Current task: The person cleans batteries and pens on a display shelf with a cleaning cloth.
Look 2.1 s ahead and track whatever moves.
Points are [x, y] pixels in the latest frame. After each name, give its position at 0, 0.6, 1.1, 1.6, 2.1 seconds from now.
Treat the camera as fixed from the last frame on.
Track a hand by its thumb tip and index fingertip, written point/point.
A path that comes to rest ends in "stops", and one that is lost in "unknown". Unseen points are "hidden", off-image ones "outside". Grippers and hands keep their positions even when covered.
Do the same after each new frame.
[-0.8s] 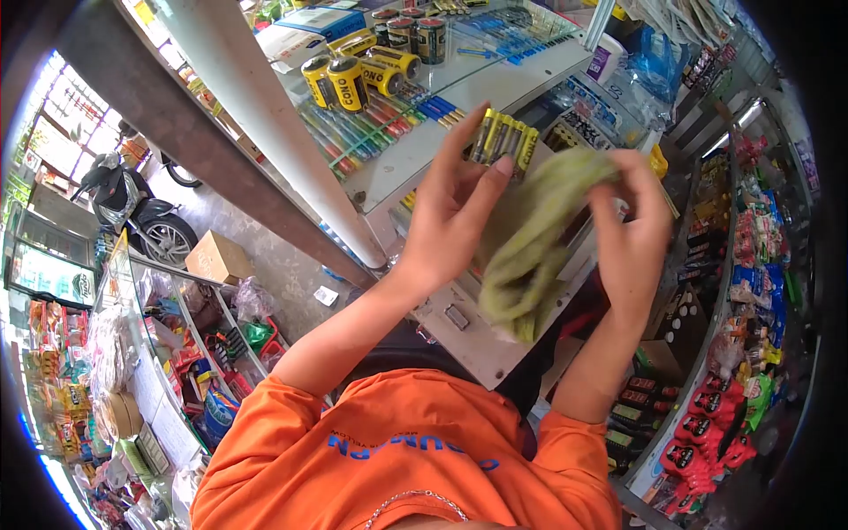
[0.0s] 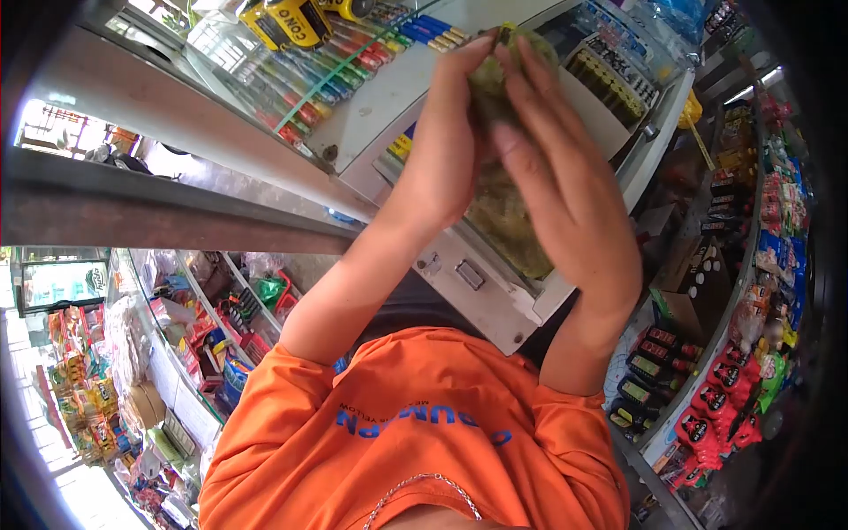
pack of small yellow batteries: [502, 40] [539, 54] hidden hidden hidden
green cleaning cloth: [501, 185] [528, 179] [537, 175] stops
left hand: [461, 39]/[506, 38] [518, 67]/[529, 77] [523, 66]/[548, 86] [545, 81]/[558, 101] [526, 65]/[546, 90]
right hand: [509, 133]/[509, 59] [548, 98]/[563, 77] [562, 93]/[586, 90] stops

